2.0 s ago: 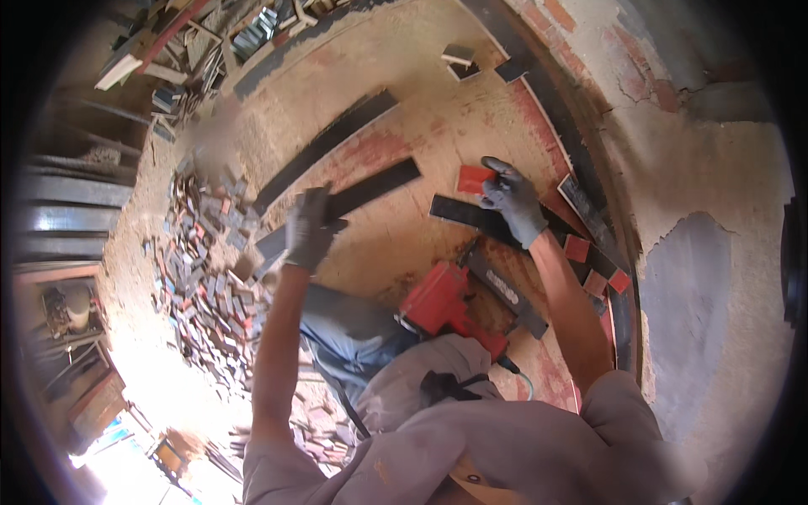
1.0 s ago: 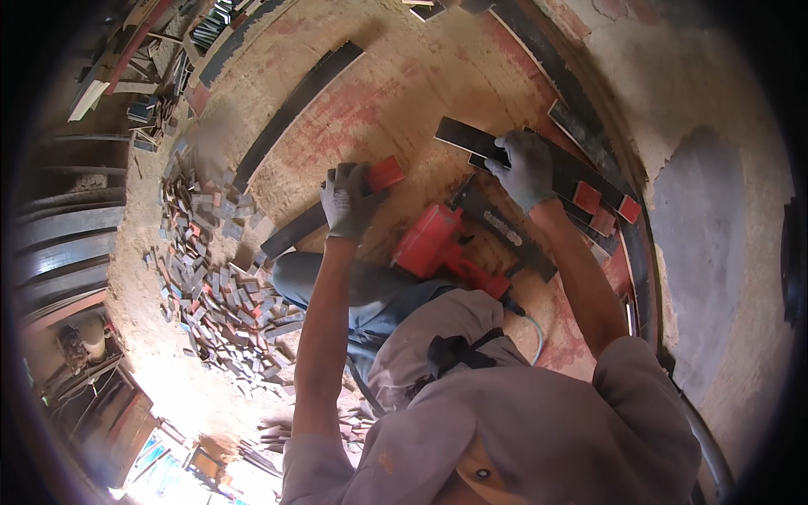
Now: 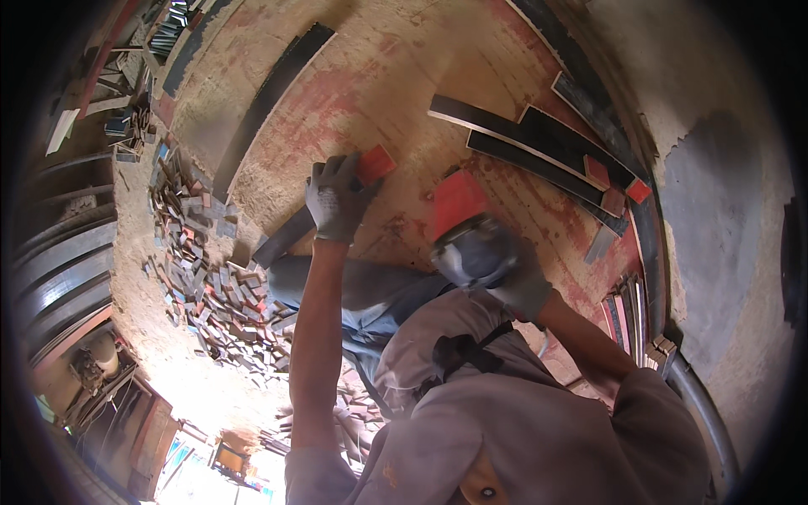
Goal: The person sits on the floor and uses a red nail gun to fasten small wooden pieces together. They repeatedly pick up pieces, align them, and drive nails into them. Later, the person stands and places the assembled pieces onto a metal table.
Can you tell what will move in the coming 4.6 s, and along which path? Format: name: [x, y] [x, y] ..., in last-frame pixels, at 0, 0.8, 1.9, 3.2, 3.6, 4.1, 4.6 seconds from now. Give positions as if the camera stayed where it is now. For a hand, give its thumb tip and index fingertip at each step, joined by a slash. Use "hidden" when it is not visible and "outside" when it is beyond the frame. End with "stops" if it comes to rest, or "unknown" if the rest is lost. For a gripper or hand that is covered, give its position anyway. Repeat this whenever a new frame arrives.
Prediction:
red nail gun: [470, 232] [438, 202] [437, 253] [437, 253] [445, 231] [482, 223] [497, 205]
long black wooden strip: [309, 215] [312, 217] [323, 207] [323, 194] [327, 190] stops
small black wooden block: outside outside outside [380, 129] stops
left hand: [378, 182]/[356, 156] [384, 179]/[364, 156] [338, 215]/[318, 185] [388, 166]/[351, 133] [389, 153]/[365, 126] [393, 147]/[368, 123] [394, 143]/[367, 127]
right hand: [468, 272]/[474, 227] [444, 232]/[446, 231] [481, 7]/outside [445, 206]/[448, 170] [449, 262]/[472, 210] [472, 273]/[480, 224] [470, 260]/[473, 232]

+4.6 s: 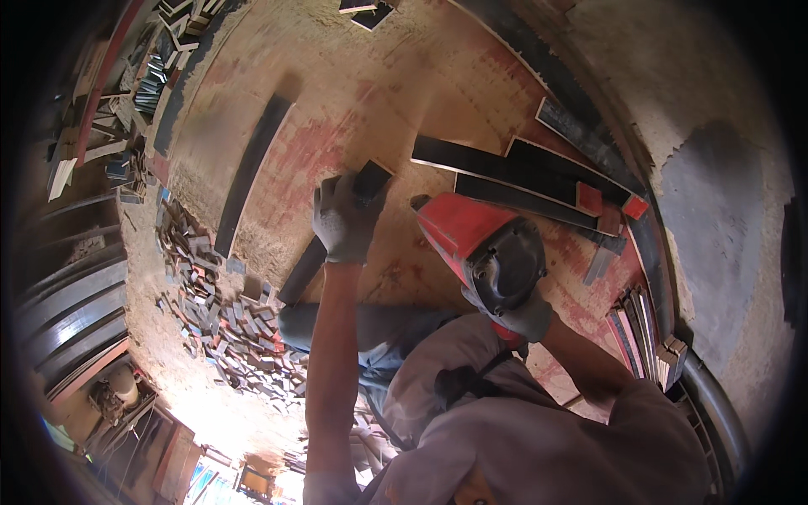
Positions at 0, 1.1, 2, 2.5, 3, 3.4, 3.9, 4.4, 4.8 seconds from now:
red nail gun: [486, 252] [453, 212] [440, 276] [433, 275] stops
long black wooden strip: [323, 242] [337, 237] [341, 194] [303, 364] [307, 312] [300, 296] [281, 297] [343, 339] [319, 306]
small red wooden block: hidden hidden hidden hidden [284, 299] [280, 278] [254, 268] [318, 333] [314, 311]
small black wooden block: [371, 179] [374, 176] [248, 201] [274, 369] [268, 326] [266, 297] [232, 312] hidden hidden
left hand: [383, 190]/[355, 177] [385, 190]/[365, 170] [309, 242]/[285, 241] [309, 369]/[308, 379] [323, 324]/[317, 335] [318, 323]/[315, 325] [302, 342]/[292, 346] [357, 348]/[355, 356] [333, 348]/[332, 360]
right hand: [466, 300]/[468, 271] [443, 247]/[447, 239] [462, 285]/[465, 241] [436, 278]/[435, 243] [380, 281]/[379, 256] [379, 285]/[380, 262] [373, 284]/[369, 264] [369, 280]/[364, 263] [375, 278]/[374, 264]

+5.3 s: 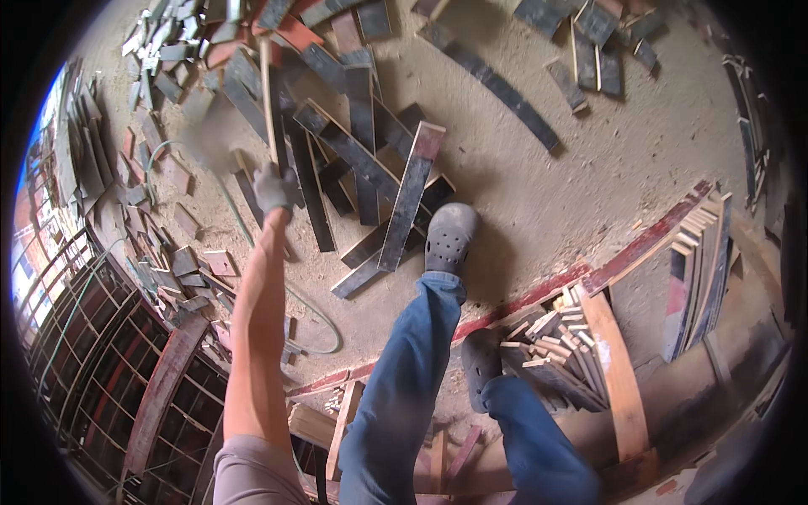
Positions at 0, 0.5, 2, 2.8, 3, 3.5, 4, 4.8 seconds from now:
long black wooden strip: [692, 454] [692, 454] [659, 464] outside stops
long black wooden strip: [271, 111] [649, 321] outside stops
small black wooden block: hidden hidden [651, 469] [631, 484] [629, 480] [628, 477] [626, 479] [627, 484]
left hand: [288, 168]/[277, 166] [456, 442]/[457, 446] [649, 459]/[671, 449] [616, 485]/[645, 482] [613, 482]/[642, 478] [617, 482]/[638, 473] [617, 483]/[636, 475] [612, 486]/[645, 480]
right hand: [505, 415]/[514, 406] [524, 489]/[533, 479] [651, 465]/[655, 469] outside outside/[541, 499] outside outside outside

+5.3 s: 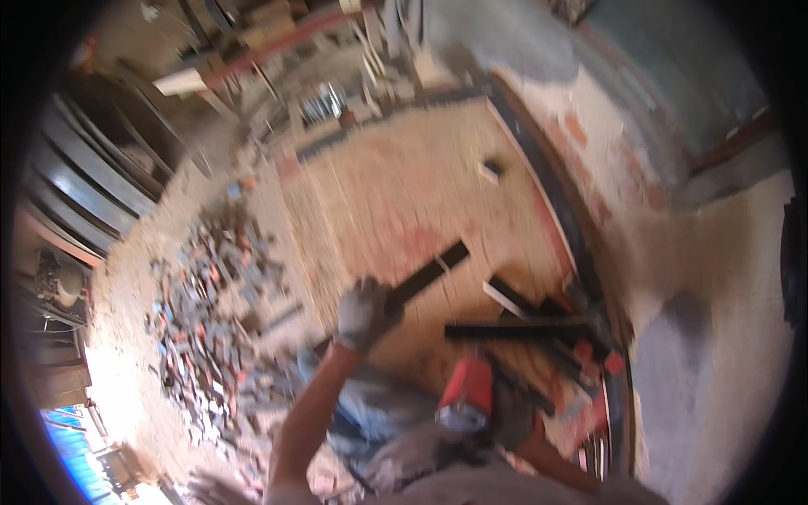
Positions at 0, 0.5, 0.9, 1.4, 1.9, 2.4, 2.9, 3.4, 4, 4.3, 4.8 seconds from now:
long black wooden strip: [398, 297] [236, 357] [278, 378] [254, 378] hidden hidden hidden hidden hidden hidden hidden
small black wooden block: [452, 255] [227, 318] hidden hidden hidden hidden hidden hidden hidden hidden hidden
small black wooden block: [491, 169] [491, 169] [491, 169] [430, 253] hidden hidden hidden hidden hidden hidden [324, 239]
long grey wooden strip: hidden hidden hidden hidden hidden outside outside outside outside outside [334, 173]
left hand: [394, 308]/[385, 294] [256, 373]/[223, 365] [303, 394]/[280, 384] [281, 385]/[261, 379] [234, 379]/[218, 368] [225, 136]/[218, 124] outside outside outside outside [277, 165]/[290, 146]
right hand: [473, 396]/[485, 373] [476, 394]/[482, 387] [491, 203]/[497, 179] [436, 257]/[445, 245] [387, 287]/[406, 278] [401, 298]/[413, 297] [309, 227]/[330, 230] [261, 138]/[279, 141] [264, 135]/[266, 144] [268, 145]/[270, 155] [334, 256]/[351, 260]

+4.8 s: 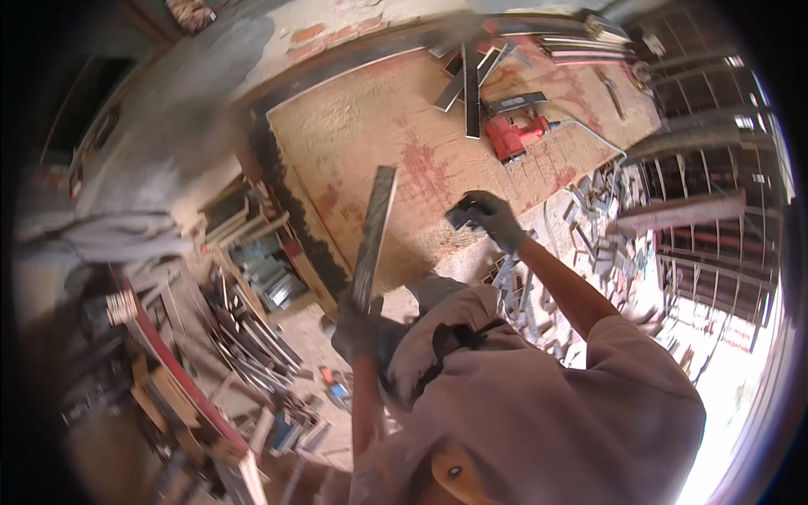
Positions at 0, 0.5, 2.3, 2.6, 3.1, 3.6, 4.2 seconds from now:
red nail gun: [514, 133] [514, 133] [506, 135] [479, 134] [457, 137] [457, 134] [508, 149]
small black wooden block: [460, 216] [496, 184] [425, 175] stops
long grey wooden strip: [372, 240] [433, 219] [438, 231] [438, 229] [437, 230] [437, 233] [435, 214]
left hand: [374, 298]/[347, 294] [446, 259]/[423, 265] [430, 181]/[414, 181] [430, 180]/[417, 180] [431, 179]/[417, 179] [435, 177]/[412, 180] [447, 222]/[437, 229]
right hand: [464, 211]/[463, 200] [498, 176]/[490, 170] [535, 150]/[507, 140] [502, 149]/[483, 139] [475, 157]/[472, 150] [474, 152]/[472, 148] [528, 150]/[501, 132]

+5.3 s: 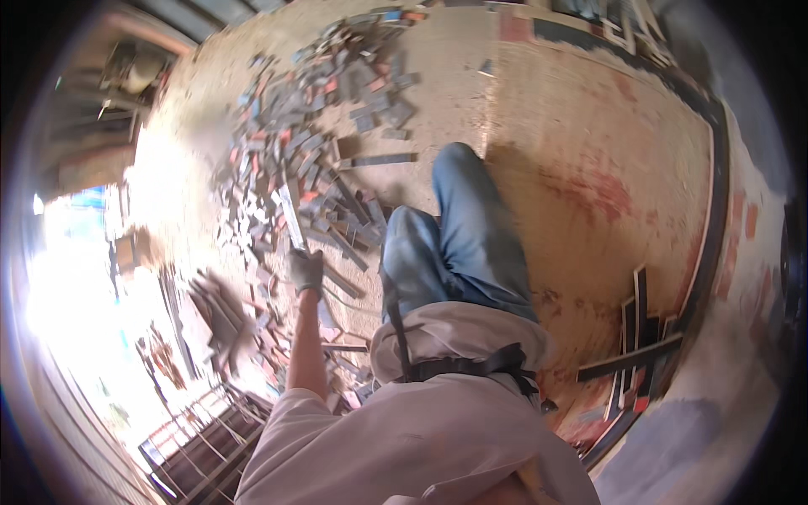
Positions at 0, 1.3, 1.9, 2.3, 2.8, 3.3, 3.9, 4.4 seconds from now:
long black wooden strip: hidden [369, 232] [369, 232] [369, 232] [362, 216] [336, 209] [332, 237] [339, 217]
small red wooden block: hidden hidden [316, 223] [316, 223] [329, 210] [307, 205] [305, 234] [316, 203]
long black wooden strip: hidden [357, 199] [357, 199] [357, 199] [357, 199] [357, 199] [351, 218] [363, 204]
small black wooden block: hidden hidden [321, 189] [321, 189] [321, 189] [320, 200] [319, 214] hidden
small black wooden block: [285, 193] hidden hidden [283, 284] [318, 268] [303, 238] [309, 231] [318, 219]
long grey wooden strip: [294, 227] [291, 365] [251, 333] [300, 304] [333, 287] [325, 256] [331, 251] [331, 246]
left hand: [323, 249]/[309, 252] [303, 367]/[303, 370] [256, 327]/[257, 330] [312, 303]/[307, 308] [341, 284]/[331, 290] [334, 257]/[329, 254] [337, 253]/[332, 250] [339, 251]/[334, 242]
right hand: [539, 399]/[547, 391] [104, 99]/[107, 90] [305, 359]/[310, 358] [376, 310]/[393, 299] [392, 240]/[395, 231] [369, 223]/[372, 210] [357, 255]/[367, 246] [356, 236]/[367, 224]

